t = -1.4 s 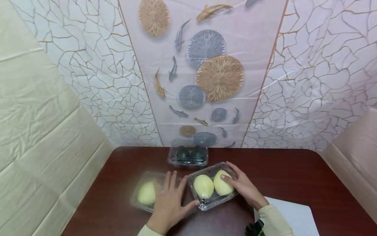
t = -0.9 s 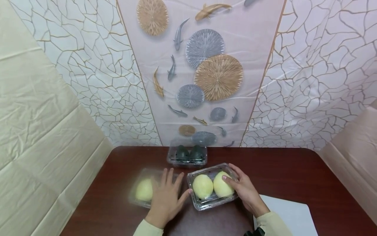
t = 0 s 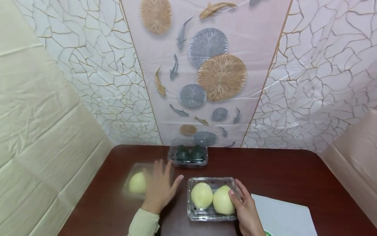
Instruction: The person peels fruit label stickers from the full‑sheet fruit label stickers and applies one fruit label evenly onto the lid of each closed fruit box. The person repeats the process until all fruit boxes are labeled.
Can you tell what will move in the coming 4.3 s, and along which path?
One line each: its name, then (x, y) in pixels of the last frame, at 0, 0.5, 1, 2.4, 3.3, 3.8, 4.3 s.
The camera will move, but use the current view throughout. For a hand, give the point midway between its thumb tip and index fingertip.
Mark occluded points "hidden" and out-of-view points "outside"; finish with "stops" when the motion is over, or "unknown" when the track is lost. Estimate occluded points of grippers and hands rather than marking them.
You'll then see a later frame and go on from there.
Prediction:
left hand: (180, 168) (174, 161) (188, 176) (203, 197) (216, 207) (218, 208) (220, 209)
right hand: (236, 183) (233, 184) (233, 184) (230, 194) (228, 207) (230, 206) (232, 207)

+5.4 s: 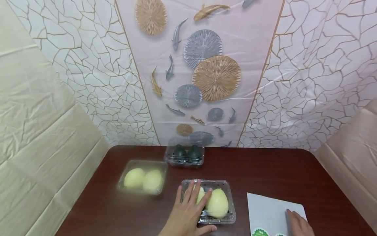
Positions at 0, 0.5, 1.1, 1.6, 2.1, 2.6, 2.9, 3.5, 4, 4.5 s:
white sheet of fruit label stickers: hidden hidden (264, 211) (247, 209) (240, 202) (238, 200) (236, 194) (238, 210) stops
round green and white fruit label: hidden hidden (252, 209) (235, 211) (230, 209) (226, 203) (225, 200) (227, 192) (230, 188) (231, 190)
left hand: (217, 206) (217, 208) (228, 203) (238, 203) (231, 201) (229, 194) (228, 191) (228, 189) (236, 194) (237, 197)

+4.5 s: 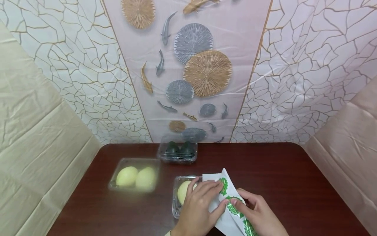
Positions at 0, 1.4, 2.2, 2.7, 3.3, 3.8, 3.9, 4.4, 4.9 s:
white sheet of fruit label stickers: (229, 206) (228, 206) (228, 207) (227, 206) (228, 204) (230, 202) (230, 202) (235, 199) (242, 191)
left hand: (229, 192) (227, 193) (224, 195) (223, 196) (221, 193) (219, 190) (218, 189) (214, 188) (211, 185)
right hand: (231, 195) (230, 201) (232, 203) (232, 203) (234, 201) (236, 200) (237, 199) (241, 198) (249, 191)

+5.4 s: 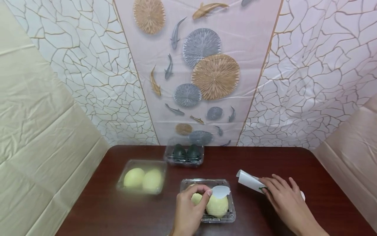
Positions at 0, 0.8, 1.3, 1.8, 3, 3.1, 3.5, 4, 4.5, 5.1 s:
white sheet of fruit label stickers: (262, 186) (258, 205) (260, 208) (261, 201) stops
left hand: (216, 190) (213, 190) (213, 190) (210, 190) (221, 199) (221, 201) (222, 206) (216, 196) (214, 197) (208, 194)
right hand: (263, 183) (256, 205) (255, 211) (249, 195) (219, 200) (220, 199) (226, 202) (232, 202) (232, 200) (230, 195)

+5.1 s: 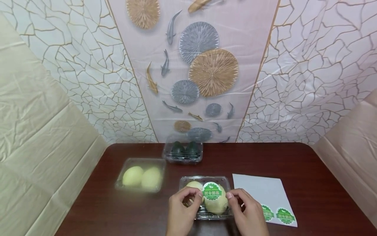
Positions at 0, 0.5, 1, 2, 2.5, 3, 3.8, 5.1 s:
left hand: (207, 193) (205, 194) (200, 191) (198, 190) (198, 190) (198, 190) (201, 186) (202, 197)
right hand: (229, 193) (221, 193) (217, 192) (218, 191) (219, 190) (219, 191) (222, 183) (230, 193)

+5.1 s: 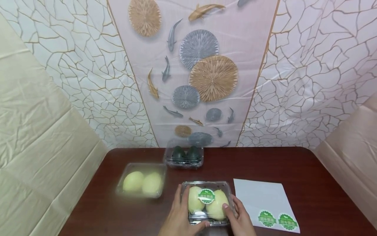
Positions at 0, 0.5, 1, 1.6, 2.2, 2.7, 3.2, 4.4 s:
clear plastic box of two yellow pears: (207, 203) (210, 201) (212, 195) (216, 190) (220, 189) (224, 188) (226, 187) (227, 182)
round green and white fruit label: (206, 196) (209, 194) (211, 189) (216, 183) (221, 183) (225, 182) (227, 181) (229, 176)
left hand: (203, 202) (205, 201) (206, 195) (205, 191) (207, 189) (205, 188) (207, 186) (209, 181)
right hand: (231, 197) (233, 195) (236, 188) (240, 186) (246, 185) (250, 184) (253, 183) (250, 173)

